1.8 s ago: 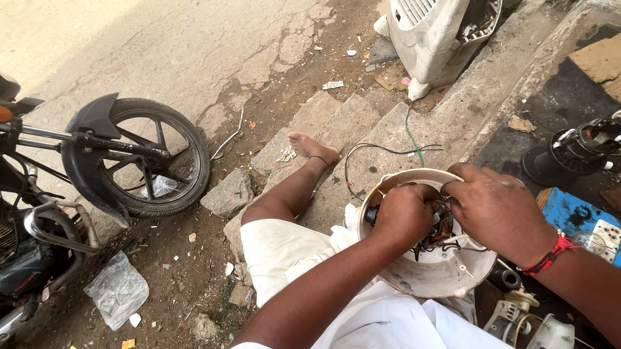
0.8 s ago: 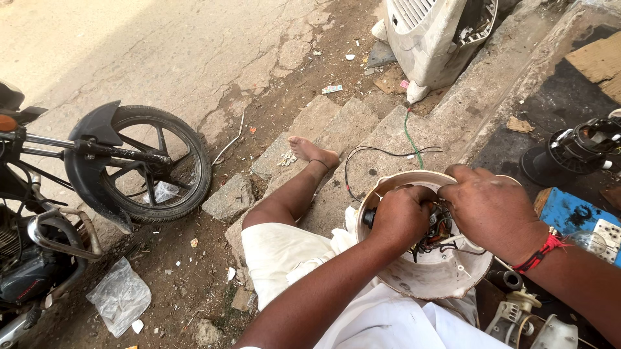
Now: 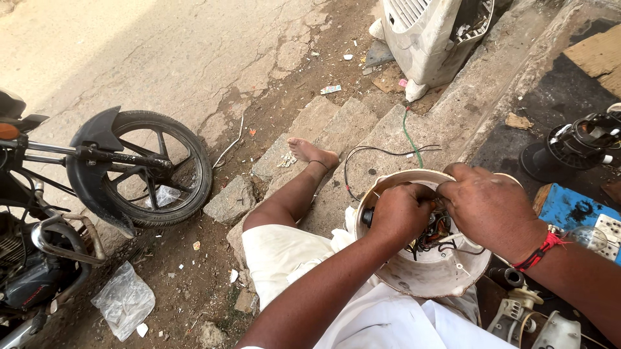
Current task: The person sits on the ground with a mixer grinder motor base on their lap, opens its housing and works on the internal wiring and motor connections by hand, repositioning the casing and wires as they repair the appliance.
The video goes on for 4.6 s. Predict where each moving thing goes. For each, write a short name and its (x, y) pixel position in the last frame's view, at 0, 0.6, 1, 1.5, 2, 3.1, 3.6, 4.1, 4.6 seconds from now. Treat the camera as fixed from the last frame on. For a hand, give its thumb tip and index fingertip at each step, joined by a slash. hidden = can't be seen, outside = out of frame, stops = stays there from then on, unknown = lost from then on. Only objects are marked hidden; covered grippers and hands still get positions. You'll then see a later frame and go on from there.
white mixer grinder motor base: (423, 234) (422, 235) (423, 234) (427, 233) (429, 231) (428, 234) (428, 237) (432, 246) (434, 254)
left hand: (432, 204)/(435, 198) (430, 204)/(434, 198) (430, 204)/(435, 199) (435, 201)/(438, 196) (437, 202)/(440, 197) (436, 204)/(437, 202) (439, 207)/(439, 206) (447, 219)/(443, 221) (450, 240)/(451, 234)
right hand: (447, 203)/(441, 193) (441, 222)/(444, 206) (444, 216)/(440, 201) (448, 212)/(454, 203) (450, 211)/(455, 199) (452, 213)/(460, 205) (452, 213)/(456, 199) (461, 231)/(464, 219) (466, 262)/(470, 247)

